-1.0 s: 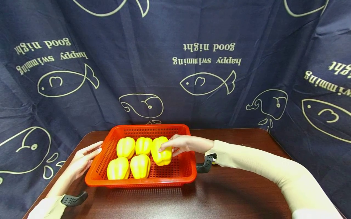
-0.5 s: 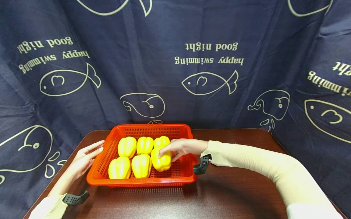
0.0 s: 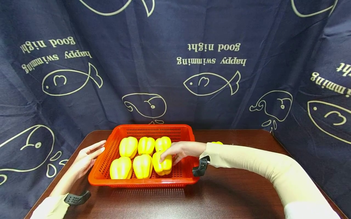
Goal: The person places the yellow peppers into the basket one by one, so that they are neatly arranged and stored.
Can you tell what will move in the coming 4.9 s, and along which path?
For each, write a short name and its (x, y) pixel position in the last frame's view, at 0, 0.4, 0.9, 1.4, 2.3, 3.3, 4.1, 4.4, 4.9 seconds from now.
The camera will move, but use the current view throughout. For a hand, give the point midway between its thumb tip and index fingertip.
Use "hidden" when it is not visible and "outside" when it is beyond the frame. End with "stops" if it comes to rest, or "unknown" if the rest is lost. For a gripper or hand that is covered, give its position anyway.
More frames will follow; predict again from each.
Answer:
right hand: (162, 159) (161, 163) (161, 165) (160, 167) (169, 159) (193, 152) (215, 149) (219, 146) (222, 146)

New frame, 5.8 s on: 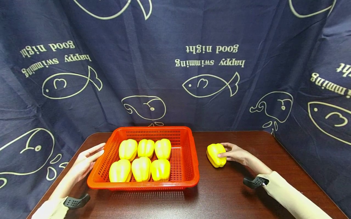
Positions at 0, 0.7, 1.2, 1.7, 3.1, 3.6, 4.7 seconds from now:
yellow bell pepper: (216, 155) (216, 156) (216, 156) (215, 156) (214, 148) (207, 143) (175, 137)
right hand: (219, 151) (217, 152) (218, 153) (219, 154) (218, 144) (211, 139) (180, 132)

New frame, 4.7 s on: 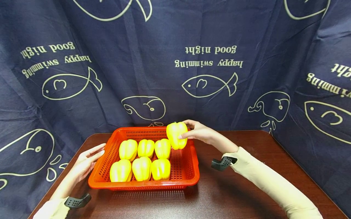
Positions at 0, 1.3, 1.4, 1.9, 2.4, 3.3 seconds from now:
yellow bell pepper: (177, 135) (145, 138) (143, 139) (134, 140) (129, 142) (123, 145)
right hand: (180, 132) (149, 134) (147, 135) (137, 137) (133, 137) (125, 141)

